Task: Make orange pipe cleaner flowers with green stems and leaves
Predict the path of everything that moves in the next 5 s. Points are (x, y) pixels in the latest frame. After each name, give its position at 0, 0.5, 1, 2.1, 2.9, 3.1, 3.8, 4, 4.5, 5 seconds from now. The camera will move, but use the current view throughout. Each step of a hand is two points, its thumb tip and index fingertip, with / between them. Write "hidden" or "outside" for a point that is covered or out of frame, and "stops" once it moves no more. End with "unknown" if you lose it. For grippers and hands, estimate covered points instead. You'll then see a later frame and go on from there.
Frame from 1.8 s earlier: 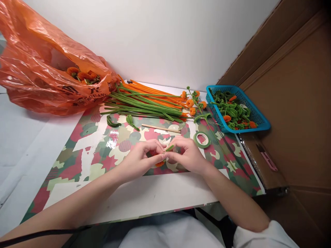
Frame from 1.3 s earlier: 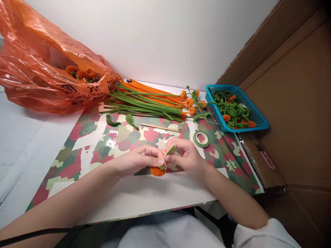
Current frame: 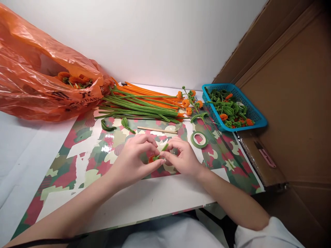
orange pipe cleaner flower with short green stem: (155, 158) (155, 179) (154, 156) (160, 170) (154, 155) (154, 155) (155, 154) (157, 156) (158, 159) (157, 159)
left hand: (163, 158)/(159, 160) (163, 174)/(155, 176) (163, 155)/(160, 159) (163, 162)/(160, 170) (157, 146)/(156, 156) (157, 146)/(156, 156) (159, 146)/(159, 155) (160, 147)/(159, 156) (159, 149)/(156, 158) (157, 150)/(155, 158)
right hand: (159, 153)/(165, 158) (158, 168)/(164, 169) (160, 151)/(167, 157) (157, 159)/(164, 161) (179, 127)/(176, 129) (179, 131)/(175, 129) (164, 143)/(163, 144) (164, 143)/(162, 146) (161, 149)/(155, 151) (160, 148)/(155, 151)

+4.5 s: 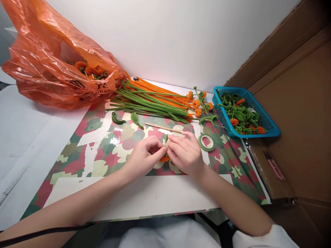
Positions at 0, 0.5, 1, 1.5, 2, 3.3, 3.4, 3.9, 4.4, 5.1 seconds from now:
orange pipe cleaner flower with short green stem: (165, 157) (165, 157) (167, 158) (165, 160) (161, 162) (160, 163) (161, 163) (155, 155) (165, 151) (168, 147)
right hand: (169, 147)/(163, 149) (168, 146)/(163, 149) (166, 152)/(170, 141) (166, 152)/(174, 140) (169, 154)/(174, 141) (171, 147)/(169, 152) (170, 147)/(168, 153) (168, 154)/(167, 142) (168, 146)/(175, 143) (171, 144)/(177, 141)

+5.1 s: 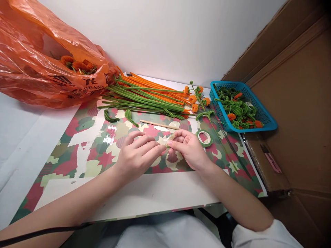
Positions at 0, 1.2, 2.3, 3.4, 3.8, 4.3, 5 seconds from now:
orange pipe cleaner flower with short green stem: (163, 145) hidden (159, 142) (147, 164) (145, 154) (146, 155) (148, 167)
left hand: (162, 147)/(163, 151) (154, 147)/(157, 154) (154, 142)/(153, 149) (164, 151)/(154, 166) (157, 152)/(158, 158) (161, 153)/(157, 162) (159, 148)/(159, 152)
right hand: (166, 142)/(172, 138) (167, 148)/(160, 152) (161, 147)/(164, 146) (160, 153)/(160, 153) (160, 152)/(162, 154) (161, 152)/(163, 154) (161, 149)/(164, 152)

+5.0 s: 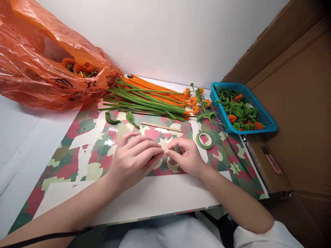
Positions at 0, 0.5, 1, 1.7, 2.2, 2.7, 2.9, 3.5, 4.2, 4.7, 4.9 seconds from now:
orange pipe cleaner flower with short green stem: (151, 170) (153, 180) (153, 159) (155, 160) (157, 179) (159, 168) (159, 168) (156, 169) (164, 152) (152, 169) (152, 171)
left hand: (161, 151)/(161, 154) (168, 168)/(162, 180) (166, 157)/(163, 163) (166, 157)/(162, 158) (172, 167)/(162, 173) (171, 161)/(168, 159) (170, 160)/(165, 166) (167, 156)/(165, 169) (160, 152)/(157, 155) (163, 157)/(162, 169) (164, 158)/(164, 172)
right hand: (163, 151)/(166, 155) (164, 165)/(167, 166) (162, 153)/(170, 159) (165, 151)/(171, 155) (163, 161)/(170, 164) (165, 150)/(172, 155) (163, 153)/(172, 158) (162, 157)/(165, 155) (162, 157)/(171, 159) (163, 158)/(168, 156) (163, 159)/(167, 155)

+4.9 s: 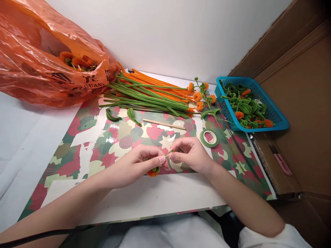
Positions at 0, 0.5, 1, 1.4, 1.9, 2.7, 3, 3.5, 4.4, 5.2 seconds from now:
orange pipe cleaner flower with short green stem: (154, 170) (154, 172) (154, 161) (155, 172) (152, 157) (155, 158) hidden hidden (150, 180) (150, 159)
left hand: (167, 157)/(166, 171) (169, 158)/(167, 173) (164, 157)/(162, 154) (168, 161)/(166, 173) (169, 158)/(166, 161) (166, 155)/(162, 166) (162, 151)/(158, 156) (162, 151)/(157, 156) (166, 168)/(161, 187) (168, 159)/(164, 166)
right hand: (166, 158)/(170, 153) (168, 157)/(170, 157) (166, 151)/(170, 153) (168, 157)/(172, 158) (167, 152)/(172, 156) (164, 155)/(168, 155) (167, 151)/(173, 158) (166, 150)/(171, 159) (168, 165)/(170, 168) (169, 155)/(169, 162)

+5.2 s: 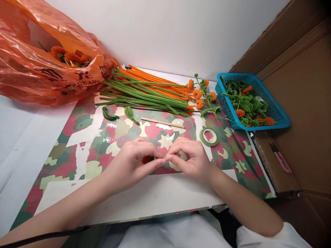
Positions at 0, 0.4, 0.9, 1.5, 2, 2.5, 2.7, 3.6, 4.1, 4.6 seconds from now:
orange pipe cleaner flower with short green stem: (148, 159) (153, 183) (153, 173) (154, 173) (153, 183) (153, 179) (155, 172) (154, 176) (151, 173) (149, 177)
left hand: (167, 159)/(163, 167) (169, 163)/(171, 181) (169, 159)/(163, 167) (170, 161)/(164, 167) (169, 167)/(168, 177) (168, 170)/(157, 176) (169, 159)/(159, 167) (170, 158)/(164, 163) (168, 152)/(163, 163) (169, 162)/(160, 173)
right hand: (167, 156)/(168, 163) (169, 159)/(171, 162) (165, 154)/(169, 157) (167, 153)/(170, 158) (165, 161)/(168, 164) (175, 154)/(177, 153) (186, 139)/(187, 139) (171, 155)/(165, 158) (171, 155)/(165, 153) (167, 161)/(167, 162)

